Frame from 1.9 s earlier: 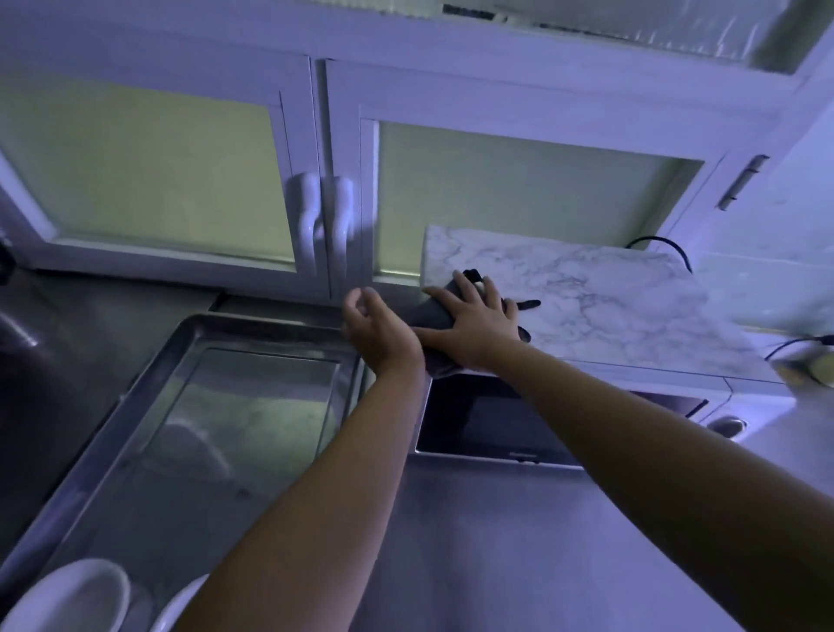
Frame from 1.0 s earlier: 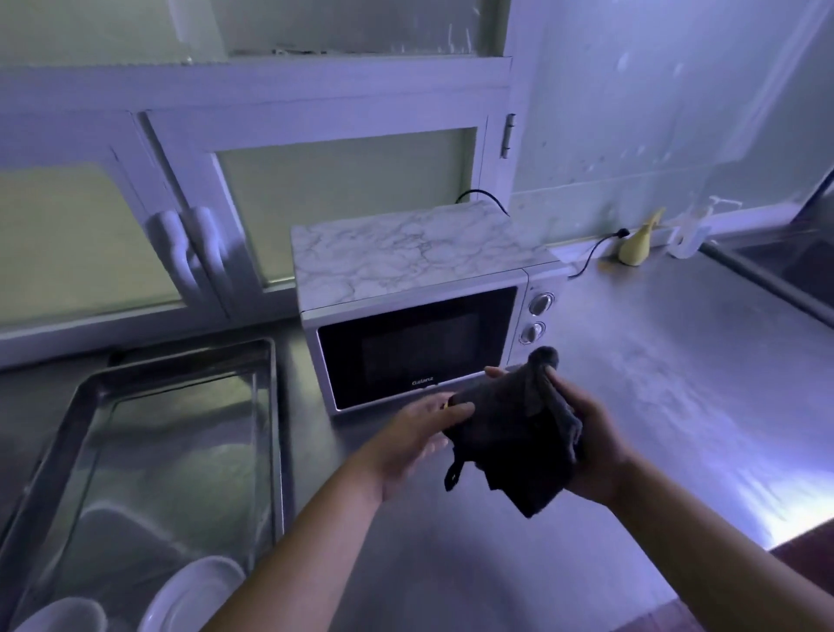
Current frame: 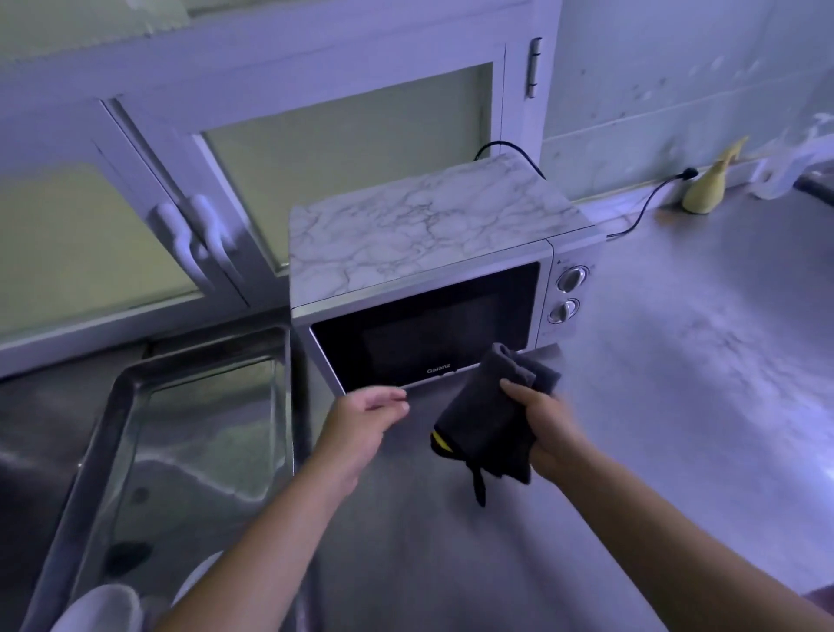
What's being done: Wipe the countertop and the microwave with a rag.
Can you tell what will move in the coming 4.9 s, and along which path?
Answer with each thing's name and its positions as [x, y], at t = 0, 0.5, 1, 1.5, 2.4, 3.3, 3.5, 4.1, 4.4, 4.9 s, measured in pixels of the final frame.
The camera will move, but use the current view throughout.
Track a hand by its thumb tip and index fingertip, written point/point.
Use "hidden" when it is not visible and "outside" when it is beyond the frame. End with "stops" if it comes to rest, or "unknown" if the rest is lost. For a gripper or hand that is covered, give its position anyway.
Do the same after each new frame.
dark gray rag: [493, 417] [545, 271] [354, 334] [313, 401] [531, 287] [333, 360] [322, 370] [540, 288] [525, 318] [448, 364]
left hand: [410, 406]/[411, 396] [324, 259]/[300, 258] [326, 260]/[295, 262] [324, 260]/[291, 261] [323, 261]/[296, 256] [324, 263]/[299, 261] stops
right hand: [497, 384]/[501, 377] [529, 267]/[553, 258] [339, 340]/[366, 316] [324, 385]/[311, 359] [519, 286]/[543, 272] [313, 374]/[340, 342] [313, 380]/[323, 349] [523, 300]/[541, 281] [506, 324]/[533, 313] [438, 359]/[460, 354]

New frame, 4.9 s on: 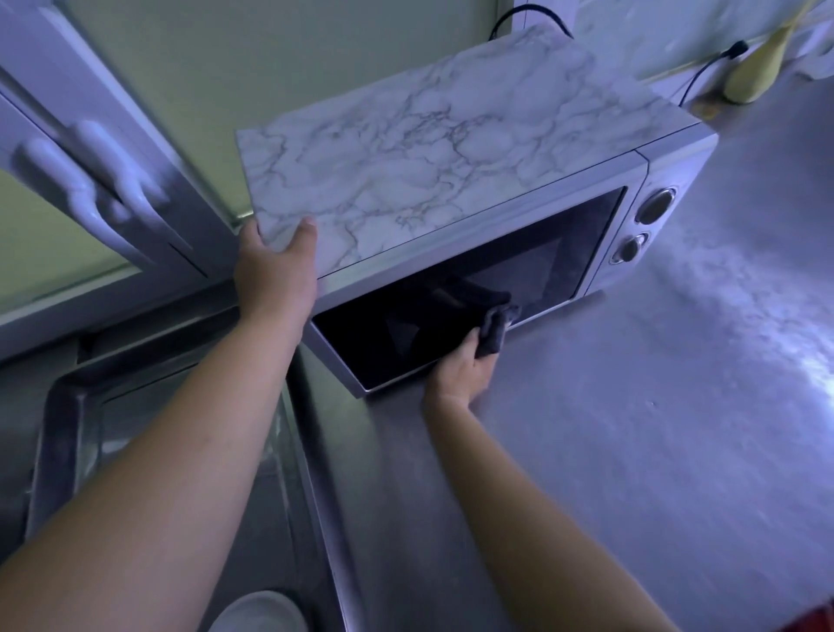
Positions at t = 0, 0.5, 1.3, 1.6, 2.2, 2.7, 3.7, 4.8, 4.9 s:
dark gray rag: [489, 332] [363, 405] [629, 230] [537, 289] [340, 410] [360, 331] [413, 416] [531, 319] [492, 341]
right hand: [477, 329]/[500, 318] [370, 391]/[372, 387] [613, 238]/[625, 208] [520, 292]/[540, 271] [338, 417]/[329, 374] [339, 369]/[357, 305] [436, 388]/[436, 366] [523, 316]/[544, 303] [483, 339]/[502, 323]

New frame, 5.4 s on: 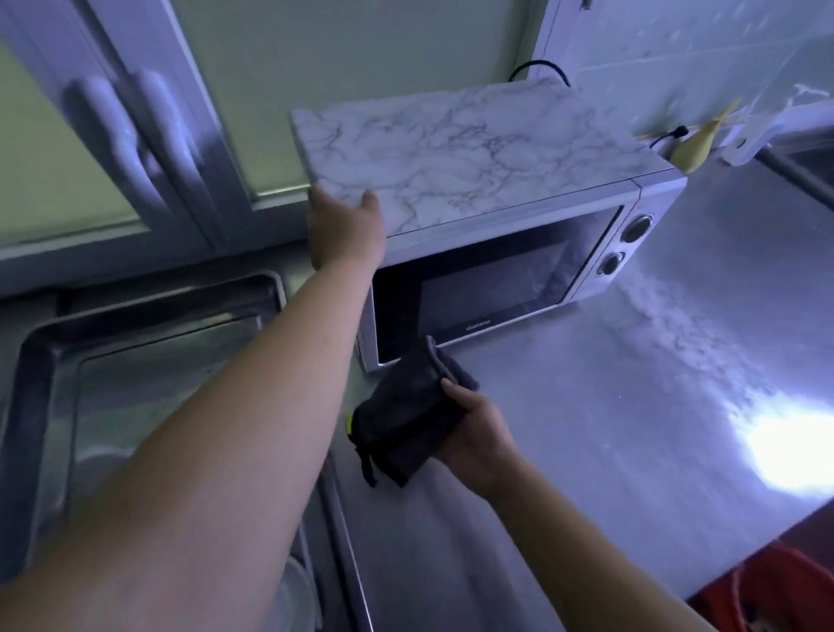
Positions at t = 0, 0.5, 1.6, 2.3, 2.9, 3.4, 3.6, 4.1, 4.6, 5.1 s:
dark gray rag: [407, 414] [652, 473] [758, 288] [672, 205] [626, 275] [615, 300] [643, 310] [643, 210] [562, 316] [579, 288]
left hand: [362, 188]/[312, 186] [593, 368]/[584, 333] [697, 258]/[702, 254] [578, 159]/[552, 143] stops
right hand: [434, 387]/[414, 377] [682, 438]/[640, 406] [745, 263]/[754, 257] [652, 214]/[677, 185] [611, 290]/[633, 253] [611, 305]/[607, 307] [641, 293]/[642, 293] [631, 235]/[652, 191] [561, 321]/[560, 305] [573, 312]/[582, 274]

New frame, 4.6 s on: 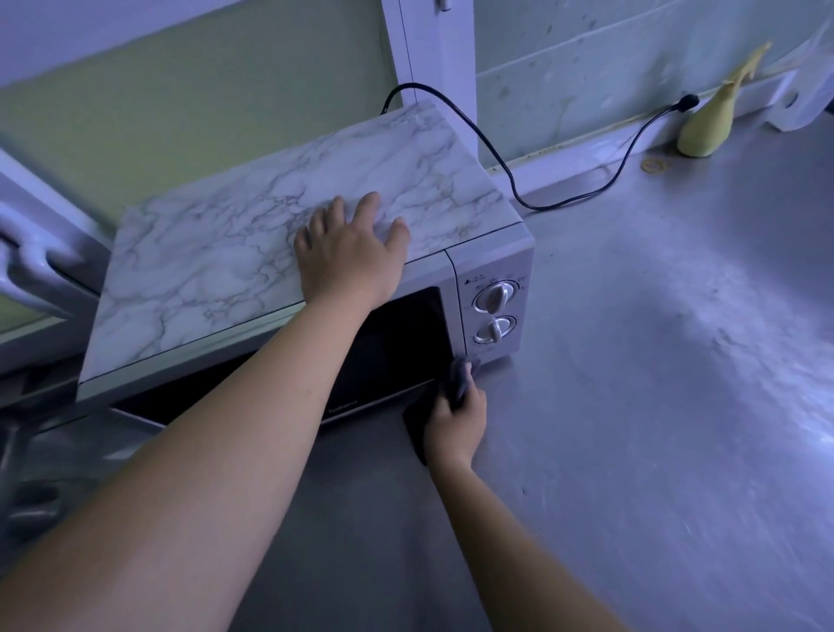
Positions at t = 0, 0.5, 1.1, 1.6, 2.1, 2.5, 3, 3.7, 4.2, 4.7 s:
dark gray rag: [447, 391] [449, 364] [453, 450] [426, 403] [282, 463] [235, 520] [448, 512] [465, 509] [472, 453] [460, 288]
left hand: [394, 221]/[374, 199] [394, 219]/[374, 197] [393, 220]/[374, 208] [214, 277]/[204, 264] [190, 293]/[175, 272] [190, 295]/[175, 275] [188, 296]/[174, 276] [442, 528]/[409, 476] [482, 434]/[490, 397] [467, 253]/[479, 200]
right hand: [441, 398]/[448, 375] [441, 395]/[451, 347] [451, 424]/[459, 421] [453, 382]/[444, 371] [303, 439]/[283, 434] [256, 502]/[239, 489] [420, 597]/[403, 546] [485, 507]/[499, 476] [484, 479]/[519, 397] [413, 306]/[479, 250]

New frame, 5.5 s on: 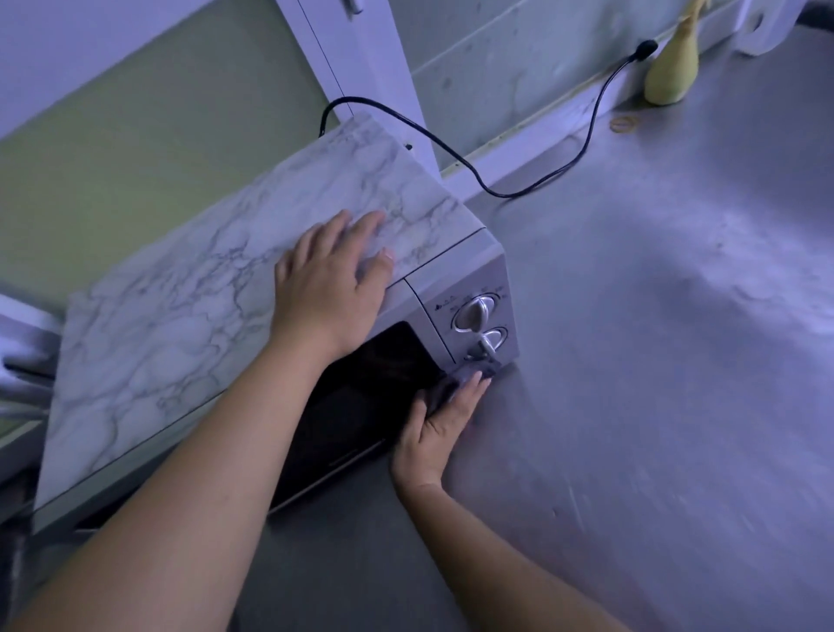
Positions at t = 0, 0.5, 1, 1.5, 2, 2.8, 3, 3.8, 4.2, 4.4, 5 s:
dark gray rag: [459, 384] [529, 398] [494, 376] [423, 425] [454, 467] [507, 348] [492, 374] [546, 443] [525, 352] [525, 358] [508, 333]
right hand: [421, 394]/[479, 371] [527, 379]/[540, 356] [437, 383]/[511, 363] [389, 393]/[444, 383] [467, 408]/[455, 417] [482, 369]/[518, 313] [466, 404]/[486, 336] [547, 415]/[543, 379] [504, 379]/[519, 319] [515, 388]/[522, 330] [492, 369]/[489, 303]

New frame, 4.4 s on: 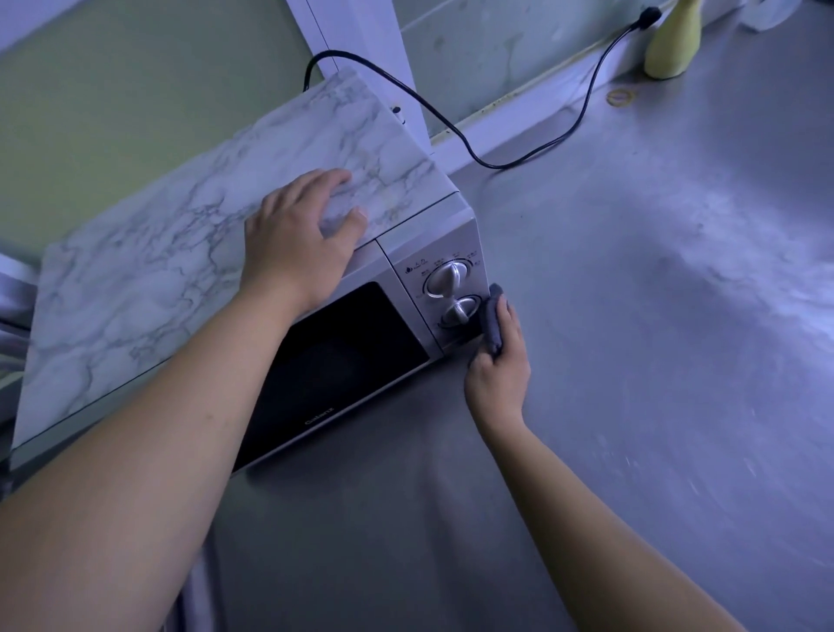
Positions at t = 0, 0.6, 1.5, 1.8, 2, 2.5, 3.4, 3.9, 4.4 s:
dark gray rag: [493, 323] [468, 292] [475, 310] [454, 357] [390, 415] [540, 544] [650, 605] [622, 627] hidden
left hand: [354, 208]/[347, 174] [356, 208]/[348, 178] [358, 207]/[346, 175] [358, 207]/[347, 176] [356, 206]/[344, 174] [352, 205]/[335, 180] [397, 590]/[407, 577] [95, 416]/[93, 457] [134, 364]/[94, 463]
right hand: [487, 355]/[497, 300] [462, 333]/[461, 268] [482, 338]/[493, 287] [471, 346]/[489, 315] [412, 386]/[426, 354] [547, 478]/[527, 440] [577, 608]/[561, 564] [371, 263]/[355, 247] [305, 152]/[307, 132]

